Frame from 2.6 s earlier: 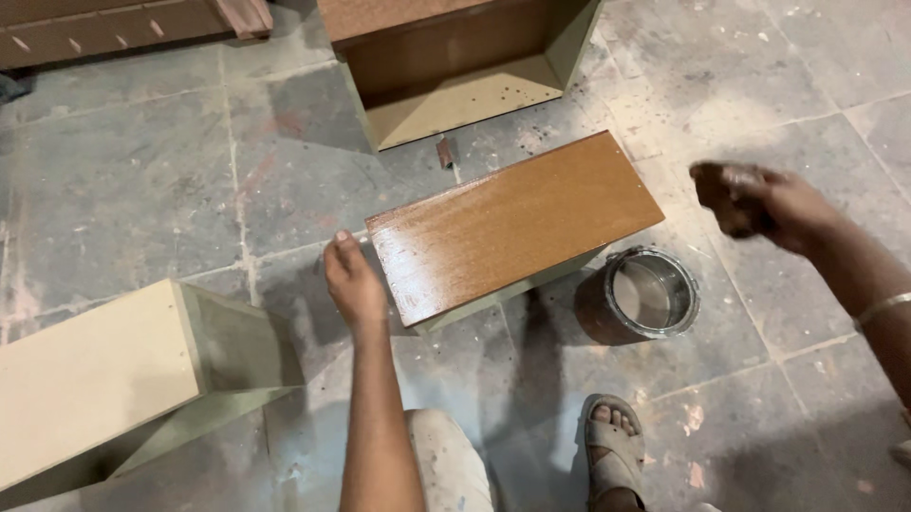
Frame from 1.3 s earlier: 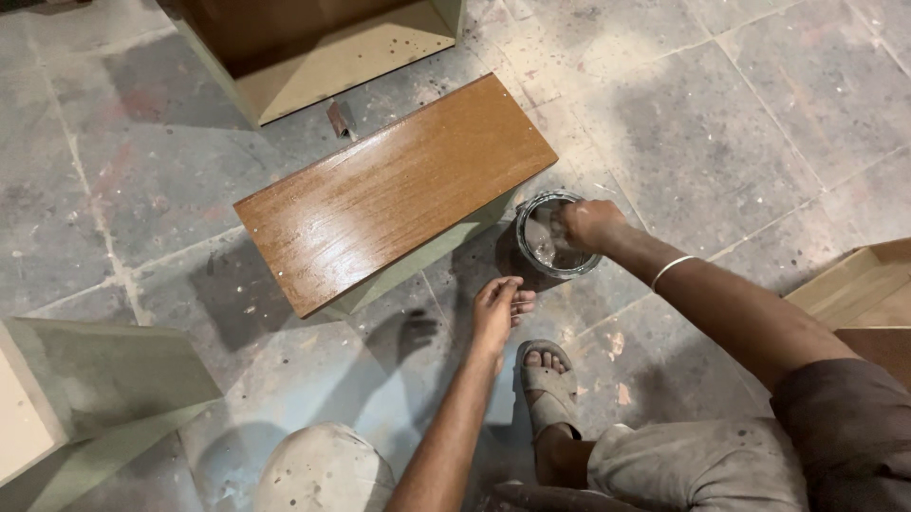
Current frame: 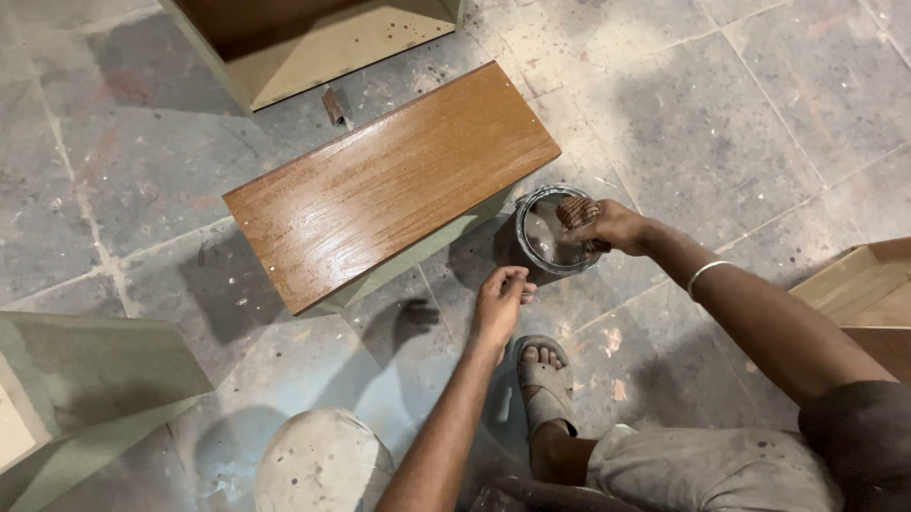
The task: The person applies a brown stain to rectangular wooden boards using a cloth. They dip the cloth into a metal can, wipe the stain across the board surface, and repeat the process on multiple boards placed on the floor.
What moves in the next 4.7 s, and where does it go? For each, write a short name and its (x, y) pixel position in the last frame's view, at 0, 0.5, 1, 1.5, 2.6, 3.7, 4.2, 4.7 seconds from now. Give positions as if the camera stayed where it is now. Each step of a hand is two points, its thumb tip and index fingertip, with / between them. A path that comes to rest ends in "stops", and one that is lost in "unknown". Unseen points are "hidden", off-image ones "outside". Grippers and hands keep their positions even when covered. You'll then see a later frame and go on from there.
brown striped patterned cloth: (576, 215) (569, 201) (576, 197) (603, 196) (581, 220) (642, 236) (672, 247) (707, 260)
left hand: (522, 274)/(529, 275) (515, 275)/(522, 274) (522, 278)/(528, 280) (524, 278)/(529, 281) (570, 226)/(572, 222) (624, 276)/(634, 251) (656, 286)/(665, 259) (690, 308)/(703, 278)
right hand: (567, 235)/(565, 228) (557, 219)/(558, 214) (562, 209)/(559, 207) (598, 206)/(583, 198) (630, 266)/(617, 213) (657, 304)/(629, 270) (673, 309)/(646, 276) (680, 284)/(673, 264)

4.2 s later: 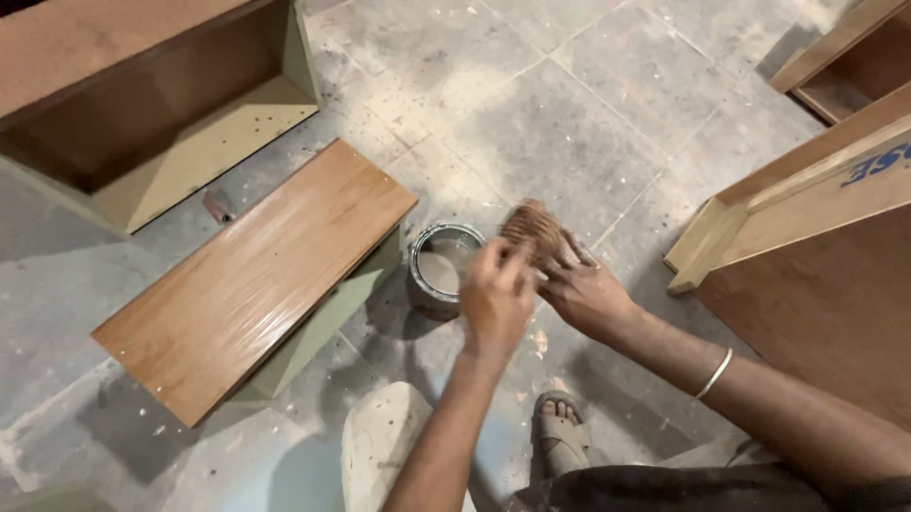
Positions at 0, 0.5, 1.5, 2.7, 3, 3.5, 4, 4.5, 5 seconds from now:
brown striped patterned cloth: (532, 232) (558, 233) (525, 247) (536, 282) (550, 271) (614, 274) (605, 294) (647, 187) (630, 138)
left hand: (528, 268)/(526, 243) (556, 278)/(555, 249) (490, 243)/(499, 236) (515, 271)/(520, 252) (521, 256)/(526, 249) (555, 273)/(541, 255) (642, 223)/(639, 233) outside outside
right hand: (555, 284)/(525, 263) (550, 261)/(541, 246) (581, 228)/(571, 230) (588, 234)/(581, 226) (576, 253)/(577, 245) (656, 203)/(646, 200) (666, 284)/(648, 240) (670, 293)/(648, 278) (722, 288)/(713, 282)

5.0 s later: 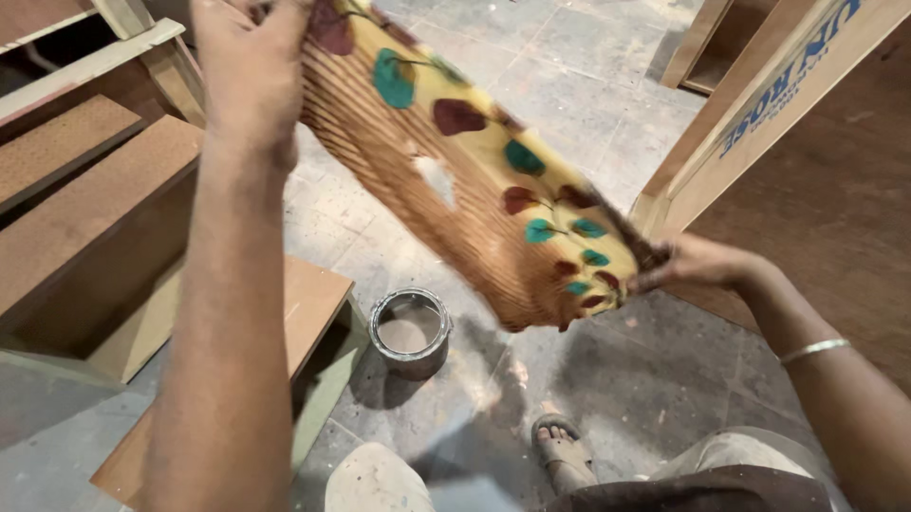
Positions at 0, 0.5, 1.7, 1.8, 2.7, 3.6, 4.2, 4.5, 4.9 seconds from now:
brown striped patterned cloth: (477, 192) (518, 190) (553, 330) (550, 322) (517, 310) (483, 316) (483, 298) (461, 294) (395, 291)
left hand: outside outside (528, 273)/(541, 271) (545, 279)/(561, 270) (484, 297)/(489, 288) (465, 300)/(459, 288) (461, 299)/(442, 286) (447, 304)/(438, 296) (354, 320)/(354, 314)
right hand: (634, 280)/(631, 276) (681, 264)/(672, 270) (619, 294)/(607, 294) (608, 295)/(583, 309) (564, 277)/(539, 293) (492, 297)/(479, 285) (490, 286)/(478, 283) (467, 285)/(461, 268) (405, 274)/(389, 274)

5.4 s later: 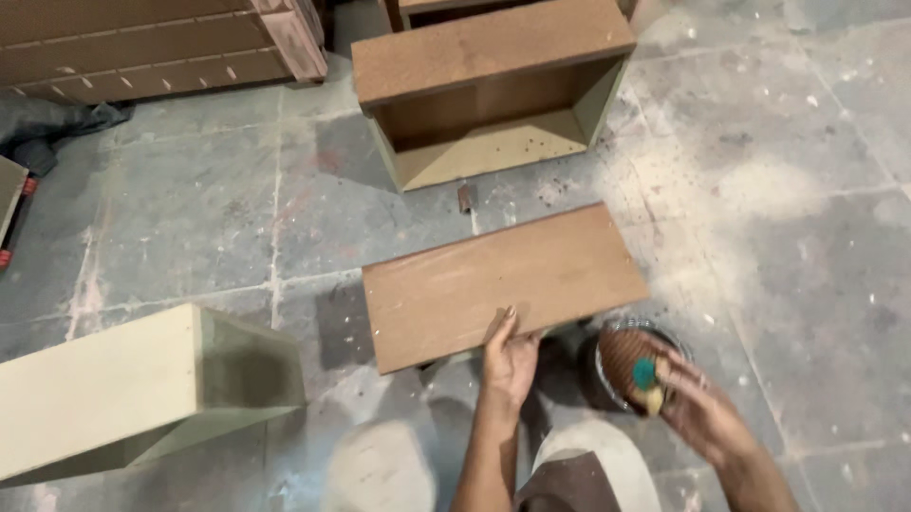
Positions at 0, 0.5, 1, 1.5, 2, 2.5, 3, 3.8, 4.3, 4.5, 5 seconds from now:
brown striped patterned cloth: (632, 368) (609, 351) (667, 352) (573, 329) (475, 297) (621, 292) (655, 336) (671, 352) (715, 388) (693, 366) (644, 275)
wooden drawer with brown front: (503, 289) (498, 182) (498, 132) (512, 120) stops
wooden drawer with pale cream front: (85, 391) (85, 391) (85, 391) (85, 391) (85, 391) (168, 347) (405, 283) (519, 239) (519, 239) (519, 239) (529, 239)
left hand: (507, 314)/(514, 302) (498, 209)/(509, 196) (500, 158)/(507, 151) (504, 310)/(493, 294) (136, 405)/(185, 375) (229, 351)/(242, 332) (489, 280)/(497, 285) (634, 263)/(627, 251) (569, 323)/(572, 320) (578, 316)/(579, 315) (566, 192)/(562, 181)
right hand: (667, 373)/(645, 351) (639, 358)/(627, 347) (684, 345)/(671, 332) (586, 307)/(583, 313) (486, 272)/(477, 282) (631, 278)/(621, 280) (657, 342)/(645, 321) (687, 348)/(668, 340) (724, 367)/(707, 363) (711, 349)/(683, 340) (649, 275)/(659, 269)

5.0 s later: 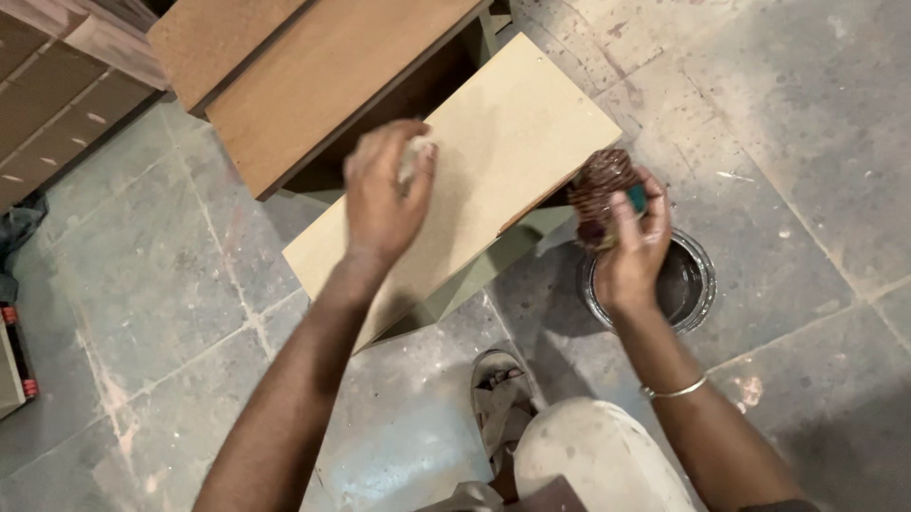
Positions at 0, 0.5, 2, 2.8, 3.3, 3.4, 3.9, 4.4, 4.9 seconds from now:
brown striped patterned cloth: (608, 196) (625, 177) (629, 265) (745, 315) (483, 358) (430, 389) (396, 395) (410, 393) (447, 356)
wooden drawer with pale cream front: (455, 192) (459, 182) (451, 178) (413, 213) (453, 211) (456, 212) (477, 197) (477, 201) (478, 216)
left hand: (432, 149)/(423, 129) (422, 139)/(404, 118) (474, 152)/(450, 116) (405, 201)/(391, 156) (330, 244)/(306, 209) (338, 247)/(312, 211) (350, 242)/(323, 219) (352, 238)/(330, 222) (355, 241)/(335, 229)
right hand: (612, 198)/(629, 175) (627, 168)/(648, 156) (617, 281)/(626, 275) (764, 300)/(739, 294) (503, 354)/(488, 327) (434, 383)/(427, 354) (390, 391)/(398, 372) (403, 384)/(409, 364) (436, 352)/(448, 335)

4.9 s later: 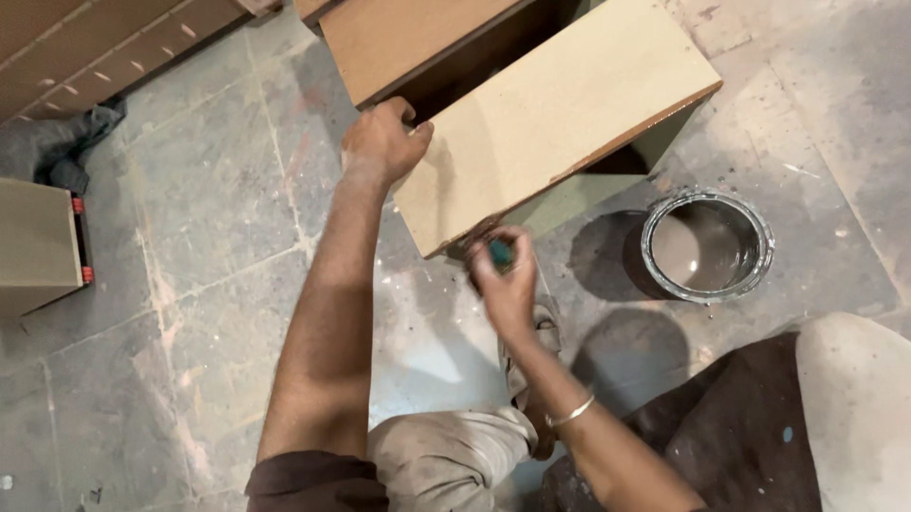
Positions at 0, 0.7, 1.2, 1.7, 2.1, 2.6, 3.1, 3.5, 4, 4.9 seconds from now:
brown striped patterned cloth: (488, 253) (431, 276) (769, 85) (686, 221) (758, 234) (795, 218) (389, 148) (400, 209) (393, 209) (409, 199)
wooden drawer with pale cream front: (548, 125) (550, 114) (557, 115) (515, 105) (535, 107) (535, 107) (524, 103) (526, 114) (528, 108) (531, 98)
left hand: (427, 128)/(409, 117) (431, 124)/(409, 117) (449, 115)/(425, 119) (520, 87)/(506, 59) (500, 74)/(492, 53) (354, 153)/(353, 143) (435, 249)/(402, 211) (449, 246)/(395, 209) (450, 245)/(396, 206) (448, 237)/(398, 193)
right hand: (480, 246)/(493, 235) (419, 285)/(441, 261) (764, 89)/(812, 73) (683, 228)/(685, 213) (771, 226)/(747, 206) (831, 172)/(785, 186) (406, 158)/(370, 119) (435, 215)/(383, 221) (431, 209)/(376, 218) (456, 214)/(394, 200)

